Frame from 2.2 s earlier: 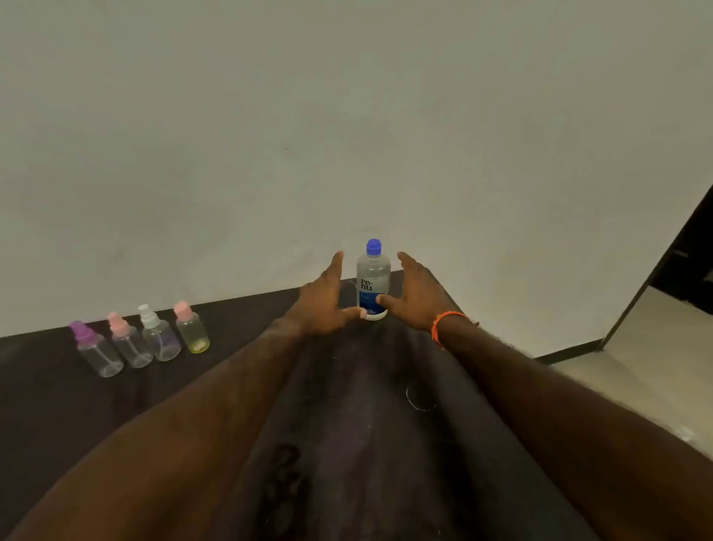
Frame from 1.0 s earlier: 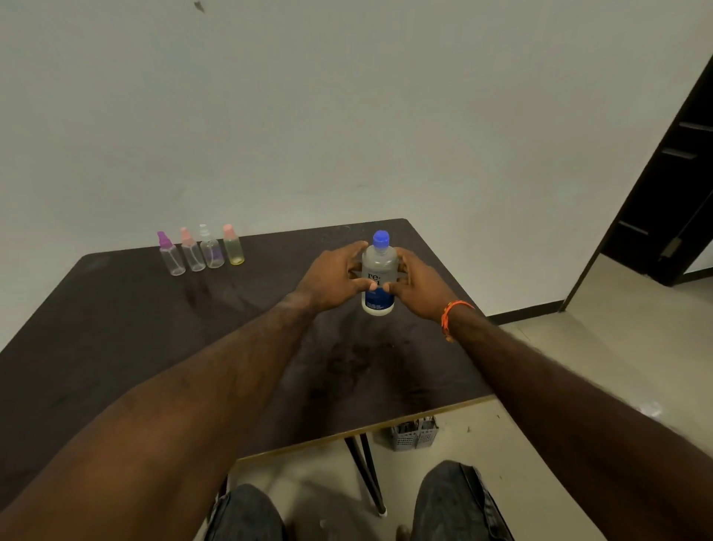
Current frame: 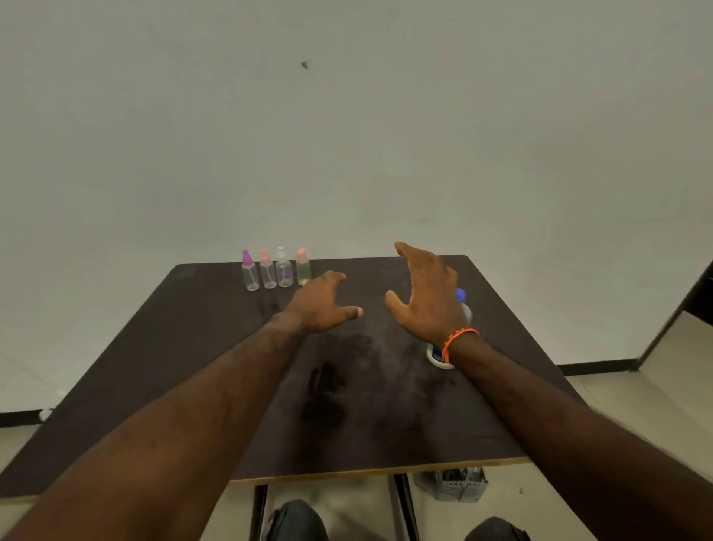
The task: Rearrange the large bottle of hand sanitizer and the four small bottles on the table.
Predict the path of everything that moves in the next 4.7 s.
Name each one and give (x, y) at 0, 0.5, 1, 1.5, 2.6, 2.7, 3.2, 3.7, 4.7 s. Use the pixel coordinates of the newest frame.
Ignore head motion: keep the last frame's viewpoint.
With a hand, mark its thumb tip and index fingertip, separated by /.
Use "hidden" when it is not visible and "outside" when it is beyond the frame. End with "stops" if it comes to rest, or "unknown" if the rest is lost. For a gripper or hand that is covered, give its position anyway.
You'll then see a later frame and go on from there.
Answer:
small clear bottle with purple nozzle: (251, 276) (251, 276) (251, 275) (256, 283) (233, 345) stops
small slim clear bottle: (267, 273) (267, 273) (267, 273) (269, 282) (254, 340) stops
small clear bottle with purple tint: (284, 272) (284, 272) (284, 272) (284, 281) (275, 338) stops
small yellowish bottle: (303, 271) (303, 271) (305, 270) (297, 279) (300, 332) stops
pink screw cap: (302, 254) (302, 254) (304, 255) (294, 263) (297, 312) stops
white spray nozzle with tube: (282, 254) (282, 254) (282, 254) (281, 261) (271, 316) stops
pink spray nozzle: (265, 257) (265, 257) (265, 257) (266, 264) (251, 321) stops
left hand: (362, 310)/(342, 274) (273, 304)/(255, 280) (268, 280)/(253, 267) (271, 291)/(270, 284) (259, 352)/(251, 346) (257, 353)/(249, 346) (235, 328)/(196, 286) (321, 330)/(293, 274) (471, 335)/(447, 307)
right hand: (389, 293)/(400, 245) (312, 307)/(328, 265) (289, 282)/(306, 254) (288, 288)/(287, 278) (293, 349)/(289, 323) (294, 348)/(293, 321) (309, 351)/(316, 303) (373, 352)/(364, 323) (458, 296)/(461, 288)

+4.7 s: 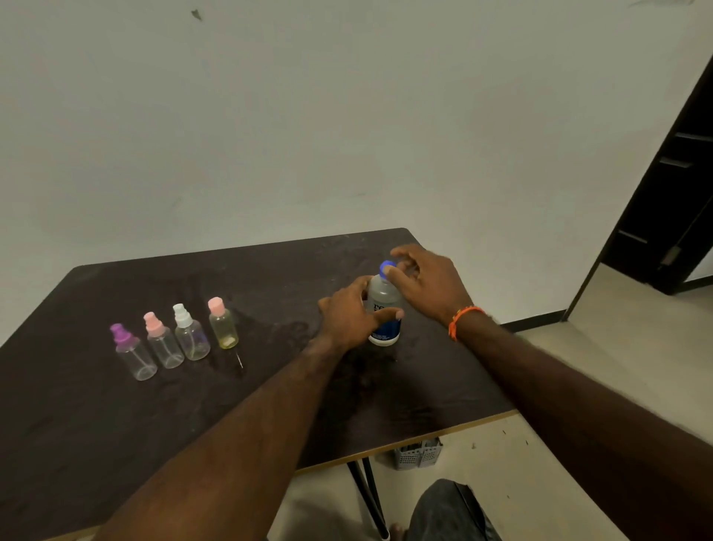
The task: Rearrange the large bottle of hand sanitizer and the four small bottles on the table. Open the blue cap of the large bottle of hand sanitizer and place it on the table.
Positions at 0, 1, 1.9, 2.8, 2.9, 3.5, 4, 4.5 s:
blue bottle cap: (388, 268) (386, 268) (387, 268) (387, 269) (388, 268) (387, 268) (424, 270) (448, 325)
right hand: (387, 269)/(392, 260) (381, 273)/(381, 256) (388, 281)/(381, 256) (392, 276)/(375, 259) (383, 279)/(376, 253) (380, 275)/(383, 257) (425, 282)/(422, 264) (438, 333)/(450, 310)

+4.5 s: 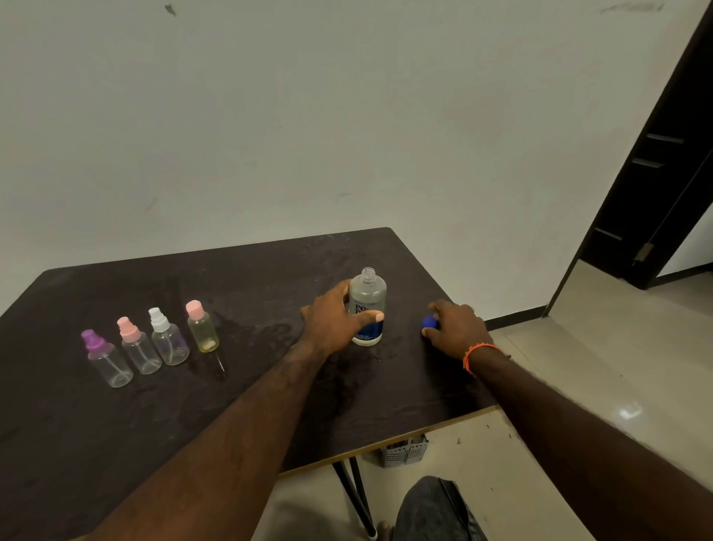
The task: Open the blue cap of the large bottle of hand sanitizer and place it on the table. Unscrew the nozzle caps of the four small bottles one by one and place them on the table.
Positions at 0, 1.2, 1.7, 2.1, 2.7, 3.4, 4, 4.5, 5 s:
large clear bottle with blue label: (368, 309) (379, 279) stops
small yellowish bottle: (203, 332) (203, 332) (203, 332) (203, 332) (261, 340) (281, 350) stops
pink screw cap: (195, 309) (195, 309) (195, 309) (195, 309) (257, 318) (270, 326) stops
left hand: (388, 308)/(364, 281) (386, 284)/(346, 255) (256, 303)/(239, 275) (198, 312)/(185, 297) (233, 345)/(248, 304) (287, 350)/(279, 334) (287, 350)/(277, 341) stops
right hand: (421, 332)/(433, 309) (382, 299)/(406, 268) (299, 310)/(301, 283) (213, 341)/(223, 291) (261, 342)/(264, 297) (263, 329)/(276, 323) (264, 330)/(269, 320) (265, 330)/(271, 323) (264, 323)/(275, 321)

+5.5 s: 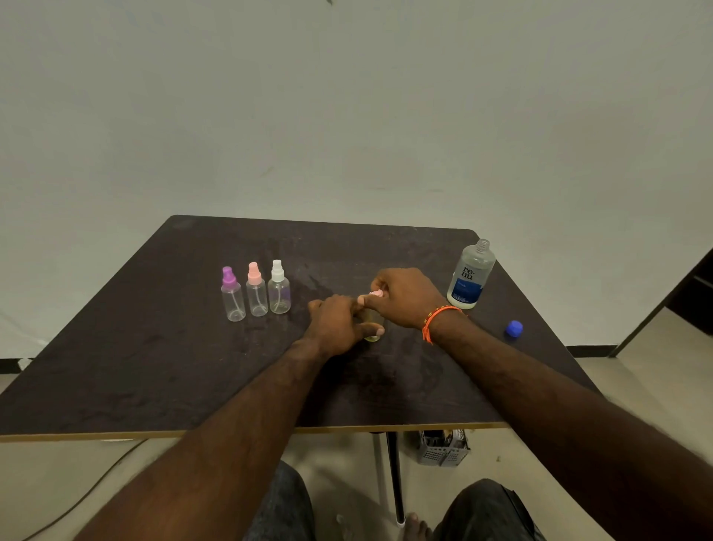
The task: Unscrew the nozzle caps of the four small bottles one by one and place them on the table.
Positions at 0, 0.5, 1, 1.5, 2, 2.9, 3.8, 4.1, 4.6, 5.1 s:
small clear bottle with purple tint: (280, 293) (280, 293) (280, 293) (280, 293) (280, 293) (280, 293) (280, 293) (293, 296) (373, 326) (378, 323)
small yellowish bottle: (373, 321) (373, 322) (373, 320) (373, 319) (374, 318) (363, 280) stops
pink screw cap: (377, 294) (377, 294) (388, 289) (470, 322) stops
white spray nozzle with tube: (277, 270) (277, 270) (277, 270) (277, 270) (277, 270) (277, 270) (277, 270) (292, 272) (376, 300) (382, 295)
left hand: (380, 322)/(366, 316) (379, 323)/(368, 314) (381, 322)/(368, 311) (380, 321)/(370, 301) (380, 322)/(370, 309) (368, 291)/(362, 275) (285, 271)/(283, 256) (293, 271)/(297, 266) (372, 312)/(372, 296) (384, 317)/(374, 305)
right hand: (365, 296)/(373, 290) (366, 299)/(374, 287) (393, 287)/(388, 275) (466, 323)/(470, 316) (426, 315)/(432, 299) (368, 285)/(369, 265) (322, 291)/(318, 272) (311, 302)/(315, 276) (371, 317)/(380, 291) (372, 300)/(384, 298)

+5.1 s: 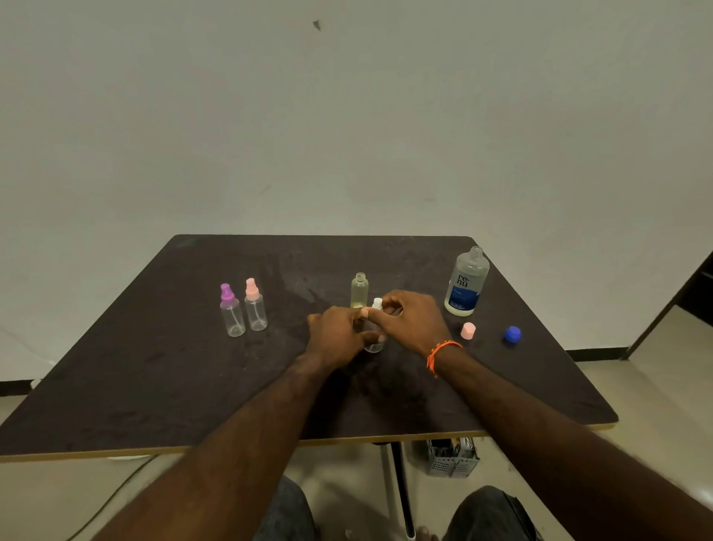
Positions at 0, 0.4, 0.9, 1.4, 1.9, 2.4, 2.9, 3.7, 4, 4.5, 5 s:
small clear bottle with purple tint: (374, 334) (374, 334) (374, 333) (375, 333) (374, 332) (374, 332) (373, 333) (405, 333) stops
white spray nozzle with tube: (377, 306) (375, 308) (376, 306) (377, 308) (377, 307) (377, 307) (379, 306) (426, 301) (509, 308) (489, 335) (495, 341)
left hand: (380, 327)/(370, 316) (382, 327)/(370, 313) (382, 328)/(371, 315) (381, 328)/(371, 317) (381, 329)/(370, 315) (381, 331)/(371, 322) (379, 331)/(370, 317) (411, 331)/(405, 316) (413, 328)/(404, 308) stops
right hand: (367, 311)/(379, 309) (380, 310)/(373, 308) (378, 312)/(377, 310) (383, 315)/(373, 305) (381, 316)/(373, 300) (384, 314)/(369, 300) (379, 316)/(371, 295) (423, 302)/(424, 297) (502, 299)/(510, 306) (480, 330)/(498, 330) (437, 335)/(435, 318)

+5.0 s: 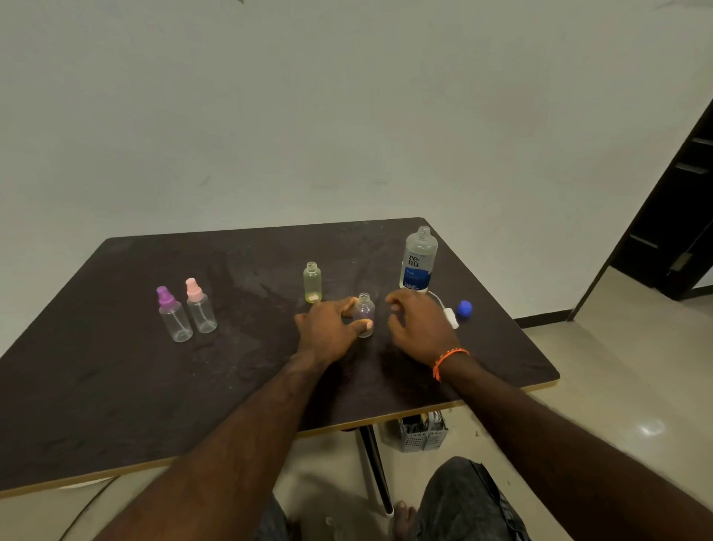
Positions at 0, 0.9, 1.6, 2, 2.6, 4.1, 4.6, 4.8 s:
small slim clear bottle: (202, 312) (202, 312) (208, 311) (212, 310) (330, 330) stops
small clear bottle with purple tint: (363, 317) (283, 291) stops
pink spray nozzle: (194, 289) (194, 289) (204, 287) (210, 287) (327, 304) stops
left hand: (368, 313)/(353, 292) (288, 294)/(279, 282) (229, 269)/(212, 248) (209, 286)/(206, 299) (332, 325)/(325, 309) (337, 328)/(329, 323) (337, 328)/(328, 328) (338, 330)/(326, 331)
right hand: (391, 317)/(388, 301) (303, 309)/(291, 287) (295, 316)/(283, 301) (288, 322)/(276, 304) (326, 330)/(332, 312) (331, 303)/(326, 302) (327, 299)/(333, 301) (332, 306)/(318, 289)

